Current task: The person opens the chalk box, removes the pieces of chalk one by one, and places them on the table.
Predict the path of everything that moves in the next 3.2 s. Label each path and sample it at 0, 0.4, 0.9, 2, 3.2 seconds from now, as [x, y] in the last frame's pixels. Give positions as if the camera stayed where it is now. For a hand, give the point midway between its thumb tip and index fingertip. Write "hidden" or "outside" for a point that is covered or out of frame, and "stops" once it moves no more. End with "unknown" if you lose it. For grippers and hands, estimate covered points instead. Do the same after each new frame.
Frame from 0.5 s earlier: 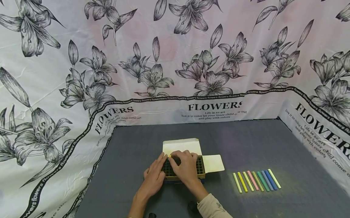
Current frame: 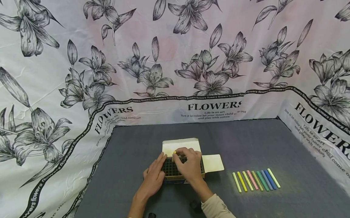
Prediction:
orange-yellow chalk stick: [174, 157] [181, 158] [195, 158] [236, 158] [278, 174]
right hand: [176, 154] [184, 153] [197, 151] [237, 151] [275, 164]

